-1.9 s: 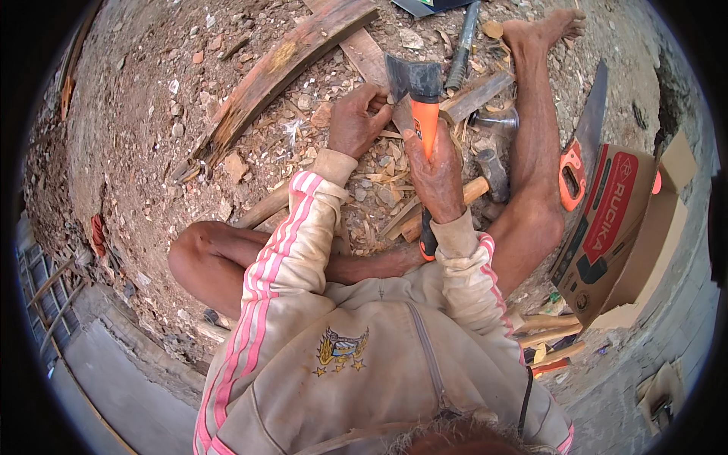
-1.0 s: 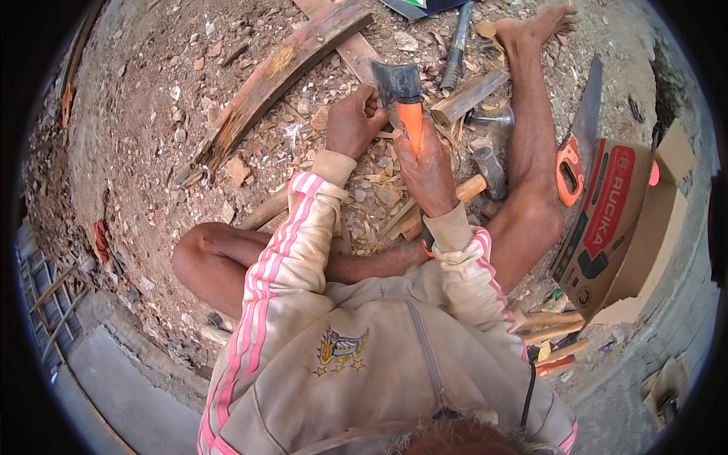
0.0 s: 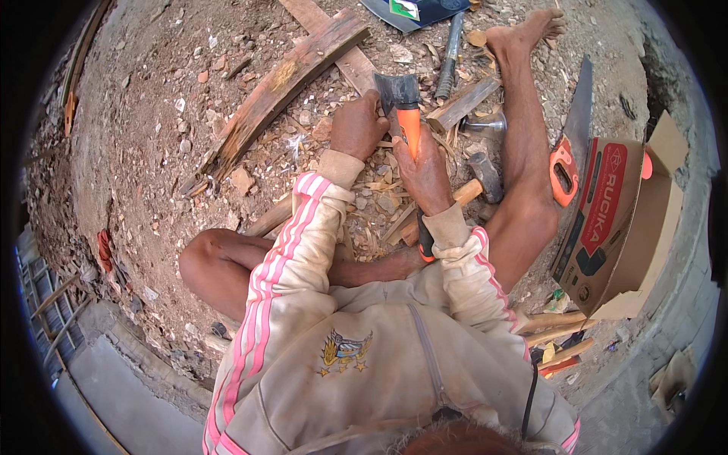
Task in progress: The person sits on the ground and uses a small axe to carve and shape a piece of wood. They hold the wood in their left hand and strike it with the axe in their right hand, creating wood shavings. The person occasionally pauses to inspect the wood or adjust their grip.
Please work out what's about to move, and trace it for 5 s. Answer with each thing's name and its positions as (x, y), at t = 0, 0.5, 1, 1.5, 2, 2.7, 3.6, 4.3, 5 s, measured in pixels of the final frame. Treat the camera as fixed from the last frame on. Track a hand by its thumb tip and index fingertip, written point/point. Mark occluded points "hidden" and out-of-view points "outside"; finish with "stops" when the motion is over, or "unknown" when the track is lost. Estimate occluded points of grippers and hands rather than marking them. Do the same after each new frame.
small axe with orange and black handle: (412, 143) (417, 146) (460, 248) (472, 308) (486, 349) (472, 337) (457, 264) (419, 148) (420, 145)
small dark wood wedge: hidden (374, 115) (359, 191) (421, 299) (443, 352) (346, 380) (314, 235) (374, 102) (377, 105)
left hand: (381, 123)/(374, 111) (375, 122)/(366, 113) (360, 201)/(347, 191) (418, 307)/(414, 291) (444, 365)/(452, 344) (332, 394)/(354, 364) (296, 237)/(306, 231) (368, 92)/(371, 99) (371, 96)/(376, 106)
right hand: (396, 141)/(410, 127) (403, 144)/(413, 129) (436, 250)/(446, 242) (443, 313)/(451, 306) (465, 348)/(472, 341) (443, 346)/(451, 335) (429, 282)/(437, 279) (405, 166)/(419, 159) (412, 164)/(425, 149)

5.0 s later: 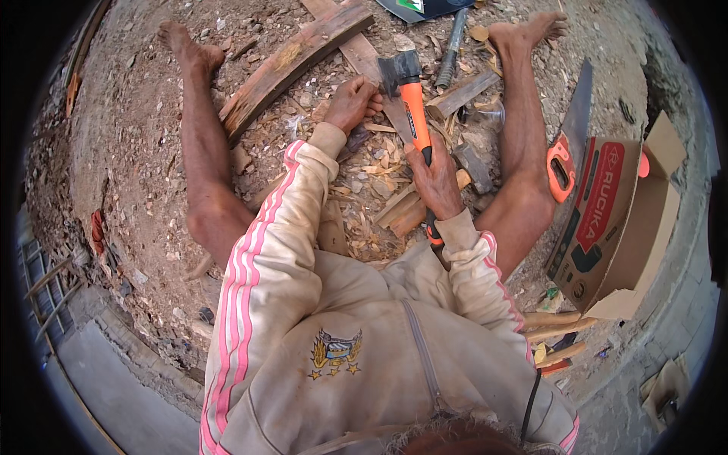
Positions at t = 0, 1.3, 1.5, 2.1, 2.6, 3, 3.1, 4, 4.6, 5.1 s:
left hand: (374, 82)/(377, 92) (378, 84)/(380, 94) (376, 83)/(379, 94) (377, 84)/(379, 94) (374, 84)/(374, 95) (376, 85)/(377, 95) (375, 84)/(377, 95) (377, 80)/(372, 89) (362, 94)/(364, 104) (372, 98)/(368, 101)
right hand: (410, 148)/(424, 135) (412, 134)/(424, 132) (408, 137)/(421, 134) (412, 134)/(425, 130) (407, 138)/(419, 135) (410, 137)/(424, 133) (405, 138)/(419, 135) (403, 141)/(414, 135) (409, 144)/(418, 138) (411, 157)/(423, 152)

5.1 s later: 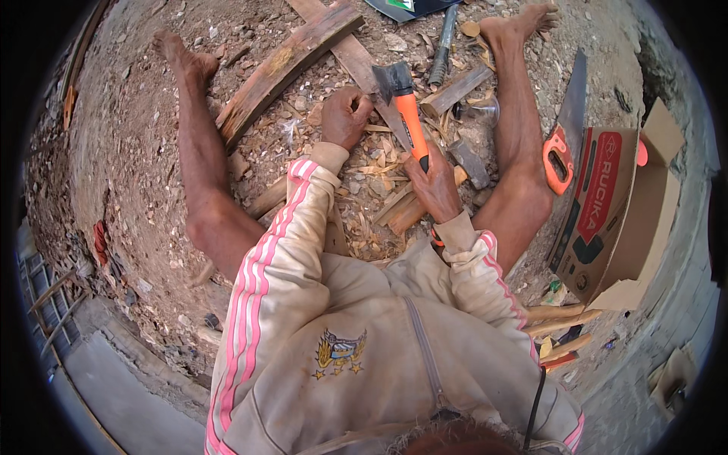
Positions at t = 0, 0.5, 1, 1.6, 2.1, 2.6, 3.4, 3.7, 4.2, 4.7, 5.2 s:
small dark wood wedge: (371, 98) (372, 96) (368, 94) (361, 92) (370, 90) (360, 92) (359, 89) (356, 85) (374, 76) (371, 88) (370, 85)
left hand: (366, 99)/(362, 102) (371, 99)/(366, 100) (366, 93)/(360, 96) (360, 91)/(355, 98) (367, 91)/(359, 97) (355, 89)/(357, 100) (354, 92)/(357, 101) (354, 86)/(356, 93) (373, 67)/(360, 64) (365, 86)/(362, 86) (365, 87)/(362, 85)

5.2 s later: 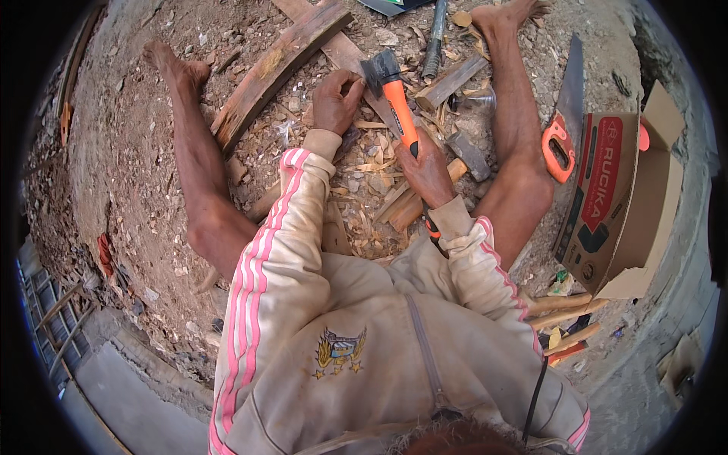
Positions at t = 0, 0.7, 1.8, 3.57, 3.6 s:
small axe with orange and black handle: (406, 125) (417, 142) stops
small dark wood wedge: (363, 82) (374, 210) hidden hidden hidden
black hoe blade with green and white sticker: (397, 5) (397, 5) (397, 5) (474, 110) (468, 119)
left hand: (357, 84)/(355, 82) (364, 201)/(365, 201) (347, 159)/(328, 140) (321, 167)/(304, 134) (319, 162)/(302, 130)
right hand: (399, 145)/(408, 141) (374, 222)/(372, 201) (422, 20)/(431, 33) (495, 123)/(493, 122) (489, 132)/(488, 131)

